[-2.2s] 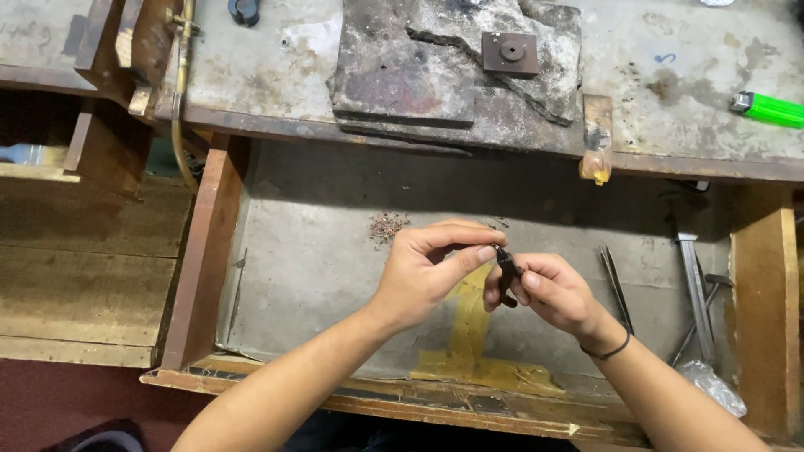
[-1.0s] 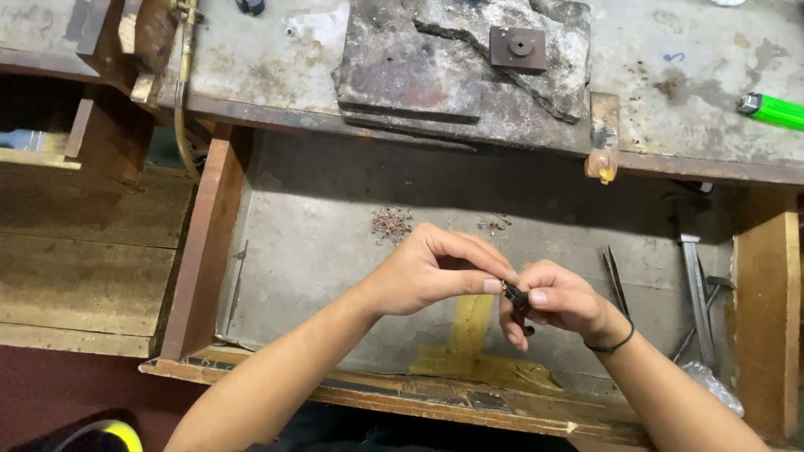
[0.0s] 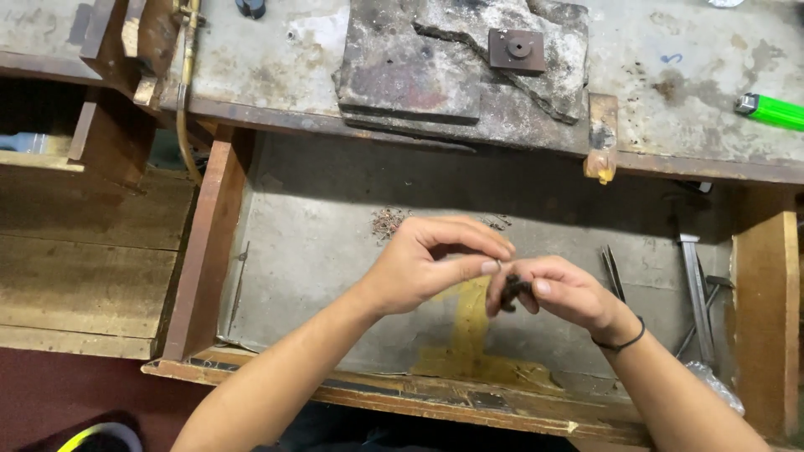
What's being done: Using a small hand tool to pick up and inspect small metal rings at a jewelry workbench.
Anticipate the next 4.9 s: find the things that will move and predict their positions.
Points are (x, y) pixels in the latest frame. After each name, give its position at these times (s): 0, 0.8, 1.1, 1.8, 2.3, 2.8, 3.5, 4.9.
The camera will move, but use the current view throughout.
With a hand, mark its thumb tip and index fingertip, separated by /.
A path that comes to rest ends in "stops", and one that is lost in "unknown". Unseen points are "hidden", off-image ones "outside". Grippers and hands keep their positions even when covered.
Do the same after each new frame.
small dark pliers: (514, 288) (506, 253) (508, 253) (546, 222) (530, 237) (512, 248) (532, 229) (520, 236)
tiny metal wire ring: (500, 262) (489, 231) (491, 232) hidden hidden hidden hidden hidden
left hand: (500, 266)/(510, 250) (485, 234)/(492, 226) (488, 236)/(495, 230) (477, 218)/(480, 210) (439, 212)/(448, 195) (387, 219)/(389, 218) (406, 216)/(412, 207) (487, 225)/(484, 212)
right hand: (533, 282)/(527, 311) (514, 257)/(516, 291) (514, 257)/(521, 297) (559, 223)/(543, 265) (508, 253)/(539, 264) (506, 261)/(525, 264) (521, 236)/(538, 252) (516, 236)/(528, 256)

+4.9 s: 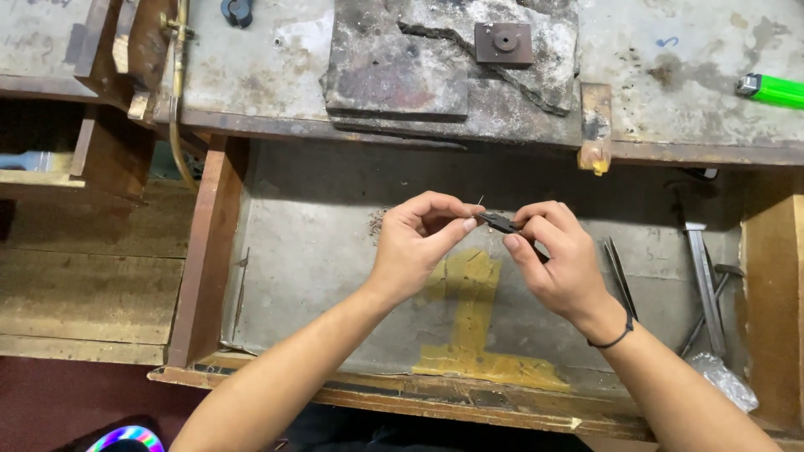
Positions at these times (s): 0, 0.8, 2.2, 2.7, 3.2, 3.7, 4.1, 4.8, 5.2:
tiny metal wire ring: (479, 208) (481, 213) (481, 224) (477, 222) (489, 219) stops

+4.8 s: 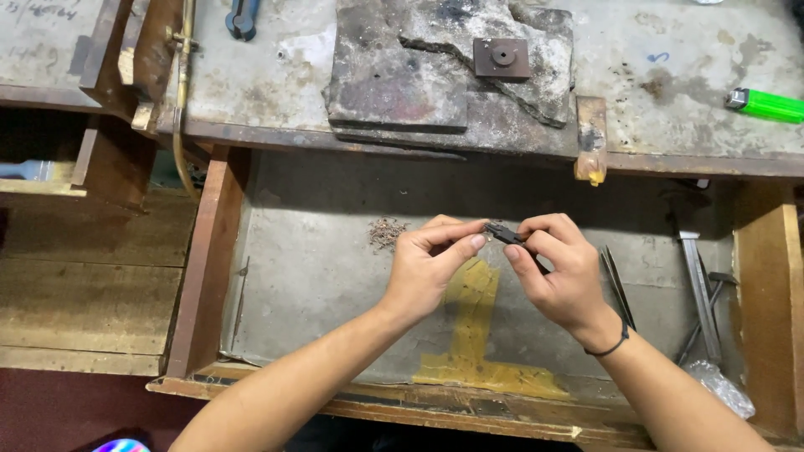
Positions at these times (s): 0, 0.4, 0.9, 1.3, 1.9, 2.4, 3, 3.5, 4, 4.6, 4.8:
small dark pliers: (520, 242) (519, 242) (517, 242) (520, 242) (539, 228) (542, 226) (525, 243) (510, 249) stops
tiny metal wire ring: (486, 230) (485, 229) (484, 229) (486, 228) (489, 237) (492, 244) (495, 245) (489, 230) stops
left hand: (486, 239)/(484, 216) (487, 239)/(484, 216) (485, 239)/(484, 216) (489, 246)/(484, 219) (484, 257)/(488, 217) (490, 251)/(494, 239) (491, 248)/(495, 233) (479, 232)/(483, 218) stops
right hand: (511, 241)/(525, 263) (508, 239)/(526, 263) (508, 241)/(524, 266) (509, 241)/(527, 265) (505, 242)/(505, 240) (508, 241)/(511, 241) (492, 257)/(495, 255) (507, 246)/(519, 281) stops

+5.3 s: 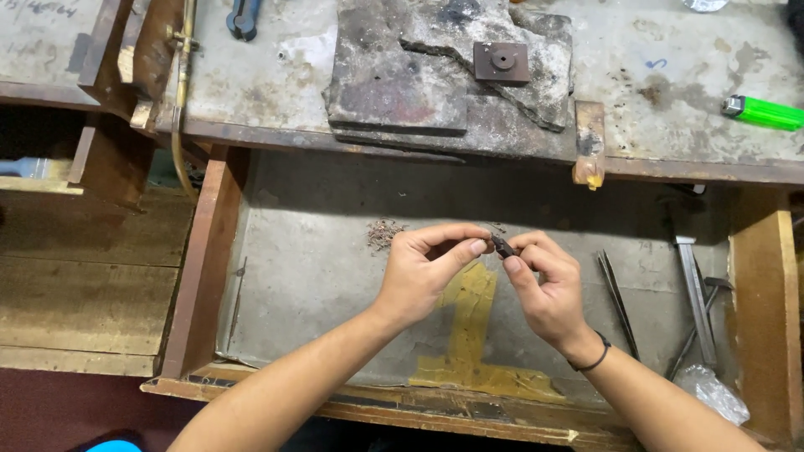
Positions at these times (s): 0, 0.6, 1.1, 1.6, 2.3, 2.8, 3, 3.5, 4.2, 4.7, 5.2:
small dark pliers: (509, 254) (508, 253) (508, 252) (498, 266) (499, 260) (506, 256) (506, 256) (502, 267) (504, 265) (505, 259) (500, 265)
left hand: (485, 241)/(488, 228) (485, 239)/(489, 224) (484, 242)/(487, 226) (480, 244)/(485, 228) (477, 237)/(479, 224) (481, 246)/(483, 230) (484, 247)/(487, 230) (487, 249)/(489, 236) (493, 256)/(497, 244) (481, 249)/(484, 237) (483, 251)/(485, 237)
right hand: (507, 252)/(518, 285) (506, 248)/(518, 287) (512, 254)/(514, 287) (513, 267)/(469, 292) (514, 261)/(518, 296) (508, 255)/(502, 286) (512, 256)/(504, 284) (515, 263)/(518, 302) (513, 261)/(492, 292) (510, 256)/(513, 290) (511, 262)/(517, 299)

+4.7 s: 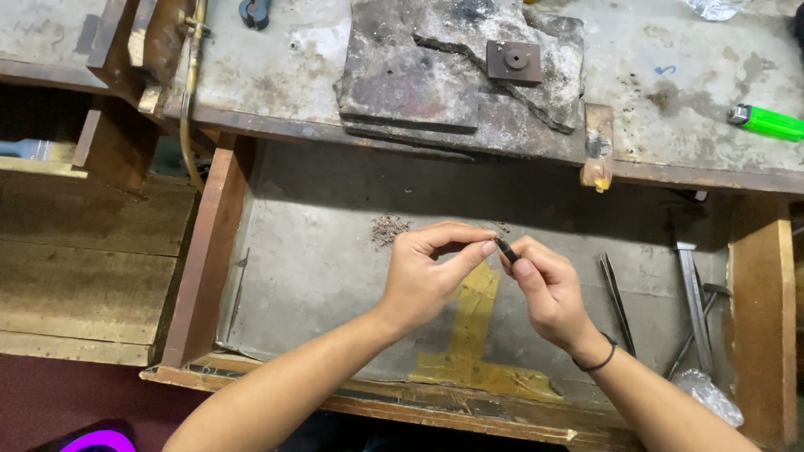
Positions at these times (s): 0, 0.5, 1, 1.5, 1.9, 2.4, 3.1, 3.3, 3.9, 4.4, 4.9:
small dark pliers: (513, 257) (509, 263) (514, 276) (518, 291) (522, 304) (526, 309) (527, 311) (528, 311) (483, 338) (485, 327) (484, 315)
tiny metal wire ring: (496, 240) (495, 242) (502, 255) (504, 272) (505, 285) (505, 292) (506, 293) (507, 294) hidden hidden hidden
left hand: (492, 246)/(495, 234) (493, 248)/(496, 234) (497, 257)/(506, 240) (499, 271)/(512, 257) (502, 286)/(514, 275) (503, 293)/(516, 284) (504, 295)/(517, 286) (506, 294)/(519, 285) (494, 229)/(499, 224) (416, 233)/(418, 232) (395, 254)/(388, 252)
right hand: (518, 254)/(520, 288) (520, 260)/(523, 297) (524, 272)/(488, 303) (525, 284)/(509, 324) (533, 297)/(507, 334) (531, 296)/(517, 334) (532, 293)/(553, 327) (530, 295)/(555, 324) (484, 340)/(522, 337) (484, 336)/(523, 326) (482, 324)/(519, 315)

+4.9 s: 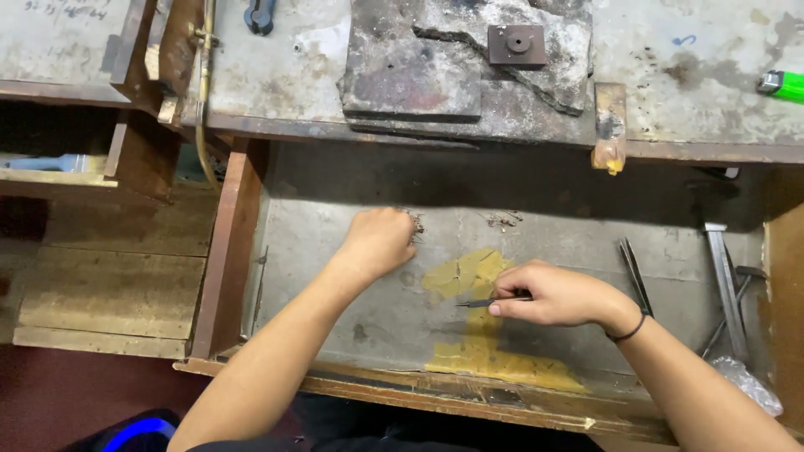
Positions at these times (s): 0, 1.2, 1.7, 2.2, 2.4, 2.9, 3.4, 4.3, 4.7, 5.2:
small dark pliers: (494, 301) (531, 220) (525, 234) (522, 238) (521, 238) (520, 238) (522, 239) (530, 235) stops
tiny metal wire ring: hidden (489, 194) (485, 211) (485, 223) (484, 224) (484, 224) (486, 224) (495, 220) stops
left hand: (406, 245)/(399, 243) (483, 215)/(483, 194) (483, 223)/(481, 208) (485, 228)/(481, 213) (484, 228)/(481, 213) (485, 228)/(483, 215) (486, 230)/(483, 216) (489, 235)/(491, 216) (488, 239)/(493, 214) (487, 238)/(493, 210)
right hand: (493, 310)/(530, 301) (532, 220)/(540, 249) (519, 235)/(532, 255) (514, 241)/(530, 257) (515, 240)/(530, 259) (513, 239)/(529, 259) (512, 238)/(531, 258) (521, 234)/(540, 255) stops

